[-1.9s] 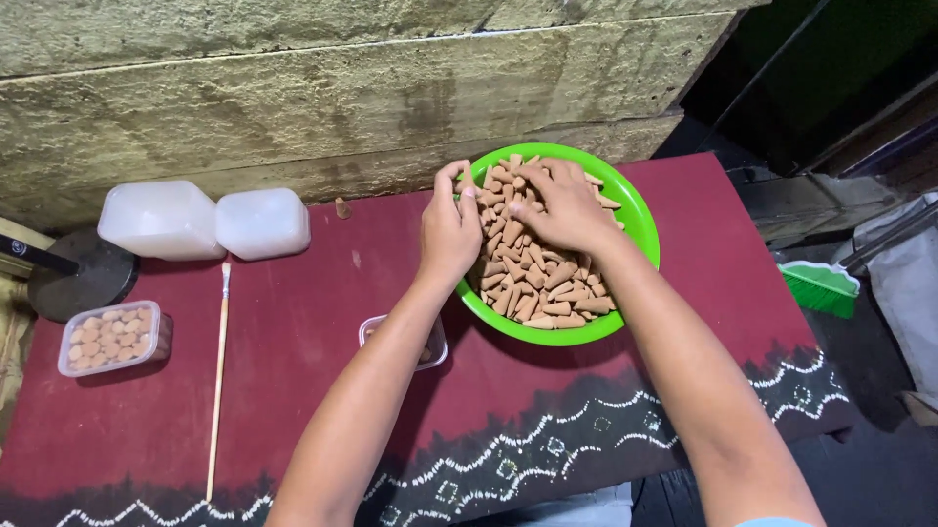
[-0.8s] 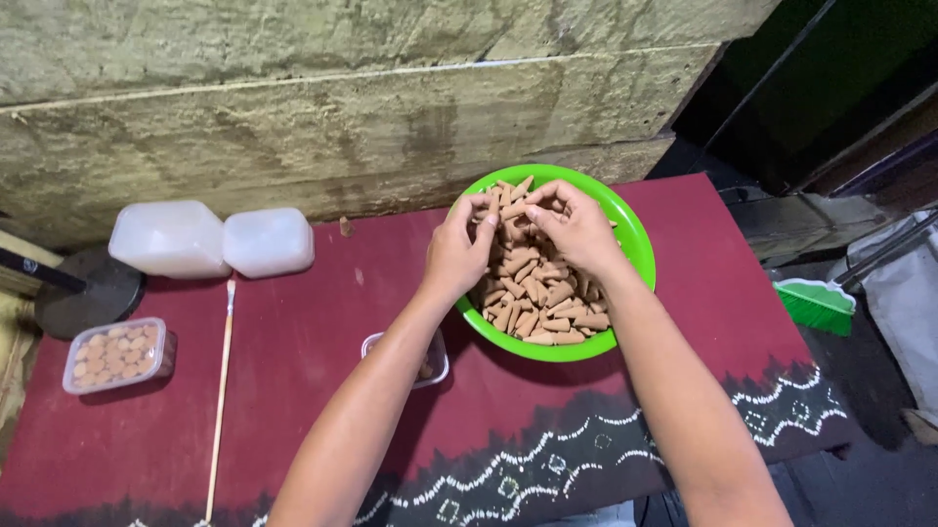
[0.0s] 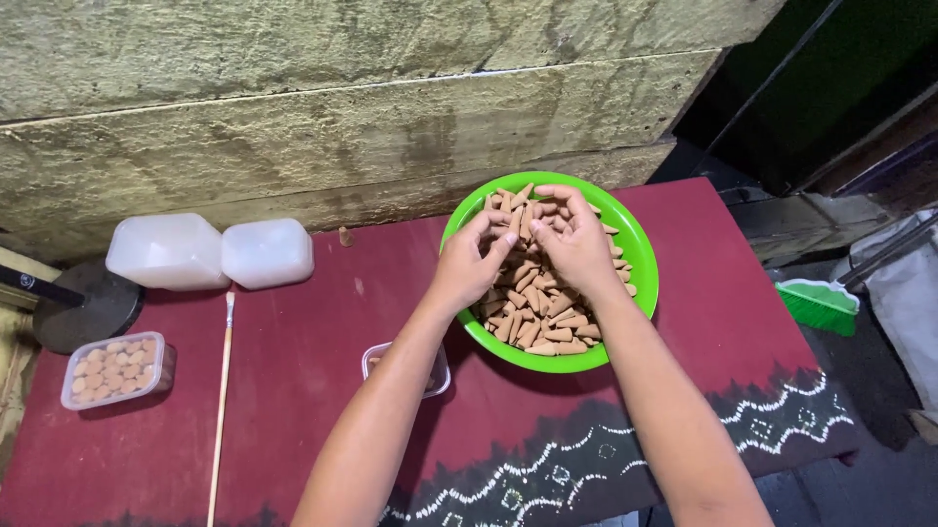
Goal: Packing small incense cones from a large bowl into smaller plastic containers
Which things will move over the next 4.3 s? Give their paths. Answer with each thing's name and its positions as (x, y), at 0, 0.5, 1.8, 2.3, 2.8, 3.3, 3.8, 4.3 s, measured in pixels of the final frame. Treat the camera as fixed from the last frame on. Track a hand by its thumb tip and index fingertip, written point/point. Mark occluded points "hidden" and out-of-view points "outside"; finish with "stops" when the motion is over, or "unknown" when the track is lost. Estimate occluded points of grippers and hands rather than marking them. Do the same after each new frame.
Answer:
tan incense cone: (514, 221) (513, 223) (515, 223) (515, 225) (517, 225) (424, 241) (404, 333) hidden
left hand: (510, 235)/(514, 219) (500, 228)/(511, 215) (504, 233)/(512, 219) (503, 232)/(515, 218) (507, 233)/(517, 218) (425, 245)/(430, 226) (399, 337)/(397, 313) (428, 355)/(423, 348)
right hand: (535, 223)/(542, 190) (532, 224)/(536, 195) (528, 226)/(525, 200) (529, 225)/(523, 199) (536, 226)/(537, 194) (575, 198)/(578, 184) (563, 209)/(563, 197) (559, 212)/(558, 200)

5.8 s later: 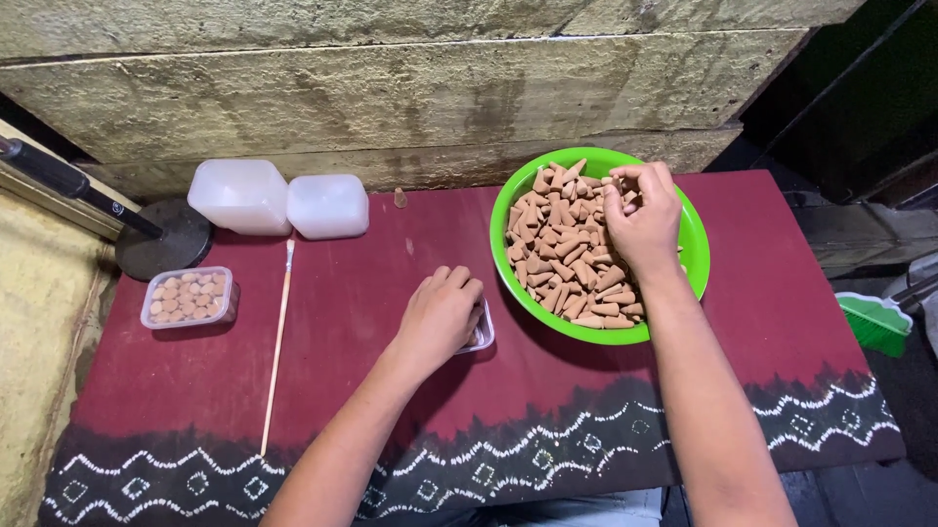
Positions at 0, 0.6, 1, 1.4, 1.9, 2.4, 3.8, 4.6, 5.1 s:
tan incense cone: hidden hidden (592, 186) (574, 192) (532, 182) (526, 181) (528, 184) (546, 196) (555, 204)
left hand: (476, 314)/(469, 306) (465, 288)/(461, 287) (473, 263)/(490, 232) (581, 217)/(587, 189) (527, 184)/(534, 178) (520, 185)/(529, 179) (524, 186)/(530, 181) (541, 194)/(547, 191) (549, 199)/(556, 191)
right hand: (614, 187)/(615, 174) (612, 187)/(615, 174) (605, 184)/(609, 177) (582, 200)/(589, 182) (542, 305)/(527, 277) (594, 215)/(594, 206) (607, 225)/(603, 212) (585, 249)/(596, 235) (581, 205)/(581, 167)

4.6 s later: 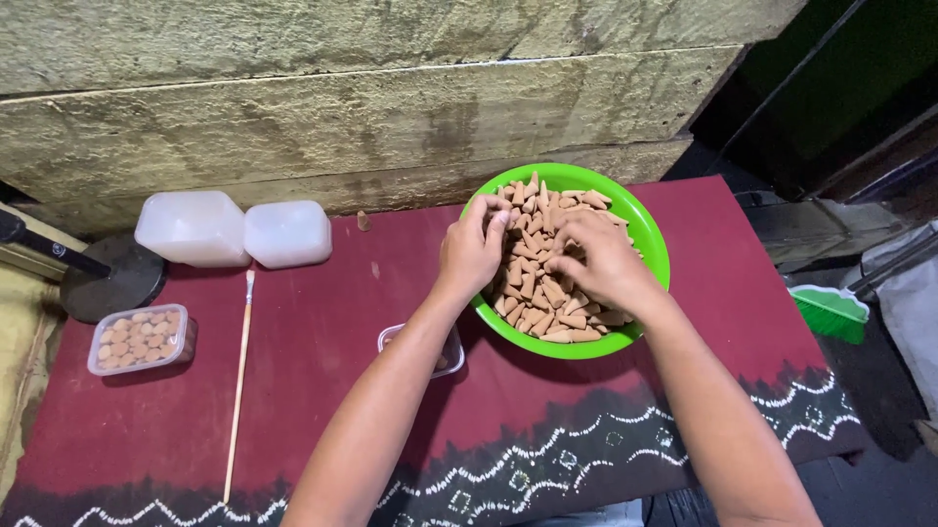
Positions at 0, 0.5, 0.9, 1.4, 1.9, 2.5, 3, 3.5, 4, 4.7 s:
tan incense cone: (506, 215) (516, 222) (516, 226) (515, 225) (516, 226) (516, 225) (508, 215) (379, 282) (429, 327) hidden
tan incense cone: hidden (529, 224) (526, 227) (526, 226) (525, 227) (527, 228) (614, 218) stops
left hand: (501, 214)/(507, 211) (510, 218)/(516, 209) (511, 219)/(517, 209) (511, 221)/(519, 213) (511, 221)/(520, 213) (511, 222)/(518, 213) (505, 217)/(507, 213) (367, 283)/(382, 270) (431, 334)/(436, 314) (447, 347)/(443, 339)
right hand: (548, 265)/(557, 251) (541, 223)/(539, 185) (540, 224)/(539, 196) (538, 224)/(539, 197) (536, 226)/(538, 199) (535, 228)/(539, 199) (625, 217)/(625, 201) stops

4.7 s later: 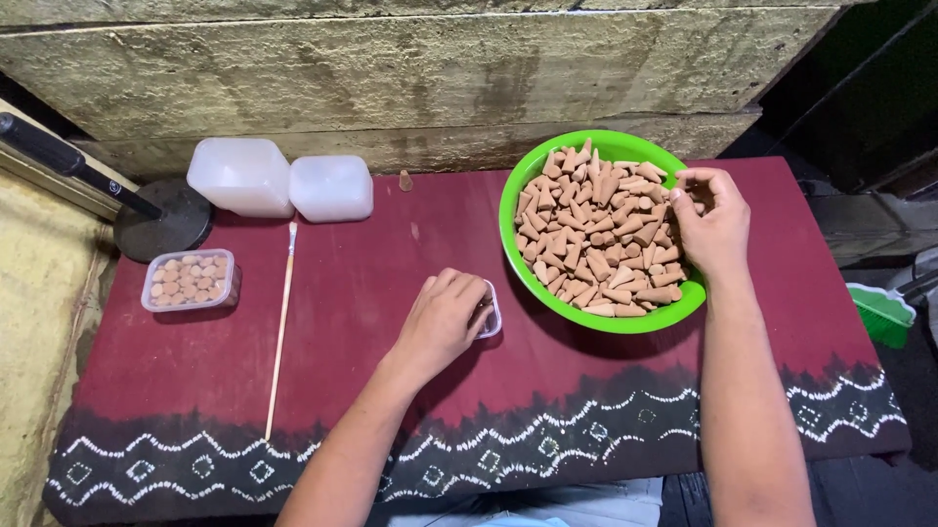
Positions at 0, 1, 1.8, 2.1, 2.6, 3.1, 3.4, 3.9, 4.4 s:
tan incense cone: (673, 193) (671, 194) (670, 194) (670, 195) (680, 188) (581, 226) (565, 206) (560, 211) (563, 214)
left hand: (486, 312)/(484, 304) (486, 311)/(482, 307) (486, 313)/(482, 306) (482, 299)/(481, 295) (468, 276)/(450, 298) (576, 243)/(587, 210) (567, 222)/(564, 202) (568, 225)/(557, 210) (569, 227)/(560, 216)
right hand: (677, 192)/(681, 175) (675, 193)/(678, 176) (672, 193)/(678, 177) (673, 193)/(677, 176) (683, 191)/(684, 177) (597, 232)/(593, 212) (628, 170)/(621, 160) (590, 164)/(599, 165) (640, 172)/(634, 161)

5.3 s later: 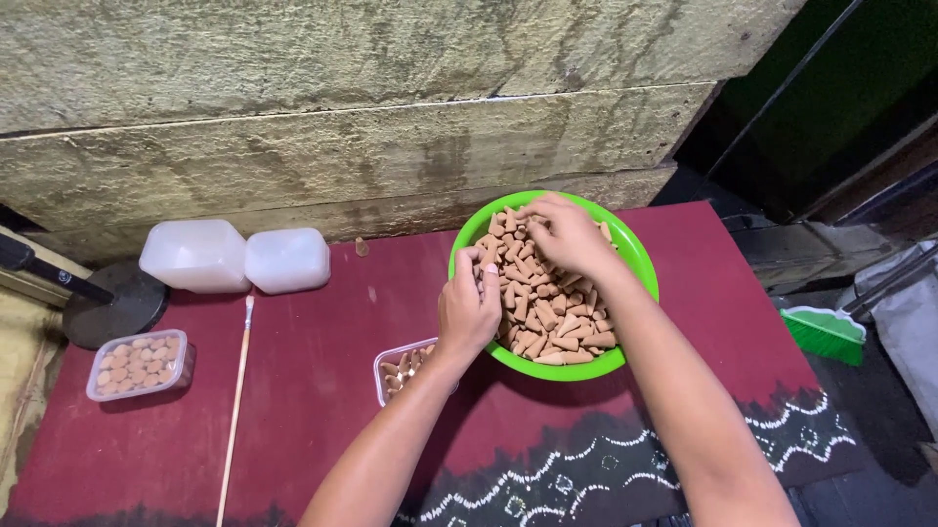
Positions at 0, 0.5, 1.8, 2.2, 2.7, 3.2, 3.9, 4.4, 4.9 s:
tan incense cone: (488, 259) (489, 258) (491, 261) (493, 261) (500, 259) (504, 265) (440, 313) (434, 364) hidden
tan incense cone: hidden hidden hidden hidden (560, 316) (574, 311) (571, 300) stops
left hand: (489, 269)/(485, 260) (492, 269)/(487, 260) (494, 272)/(488, 264) (496, 272)/(489, 266) (503, 276)/(493, 265) (508, 278)/(496, 266) (436, 321)/(442, 296) (431, 376)/(441, 352) (440, 392)/(446, 380)
right hand: (529, 225)/(519, 217) (492, 216)/(502, 214) (581, 244)/(581, 221) (585, 316)/(578, 302) (575, 328)/(572, 308) (572, 315)/(566, 295) (577, 306)/(566, 286) (571, 309)/(557, 292) (569, 308)/(556, 292)

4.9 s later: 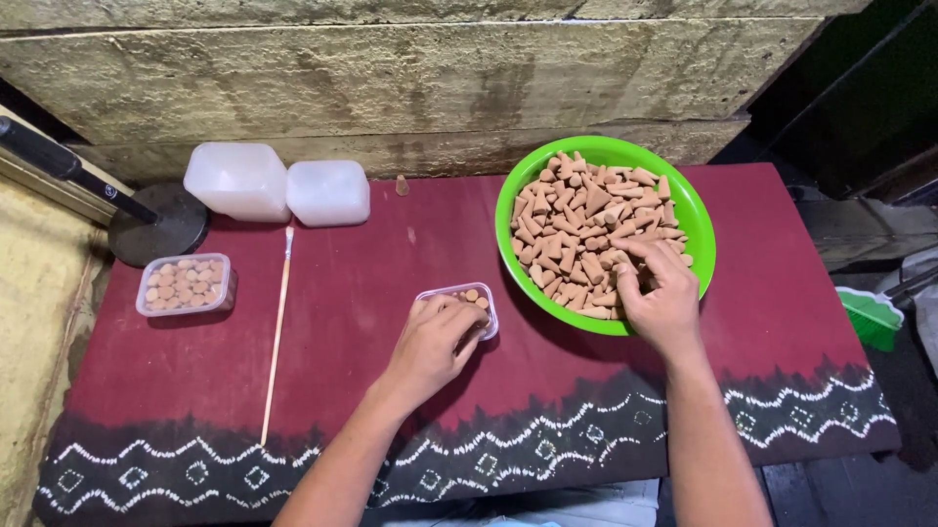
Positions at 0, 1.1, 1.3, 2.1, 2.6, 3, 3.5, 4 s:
tan incense cone: (619, 256) (618, 257) (619, 257) (538, 319) (494, 318) (490, 320) (486, 321) (480, 318)
right hand: (622, 261)/(611, 243) (624, 261)/(612, 245) (623, 261)/(613, 245) (540, 324)/(532, 311) (498, 326)/(493, 317) (489, 322)/(488, 313) (491, 325)/(486, 318) (504, 326)/(481, 315)

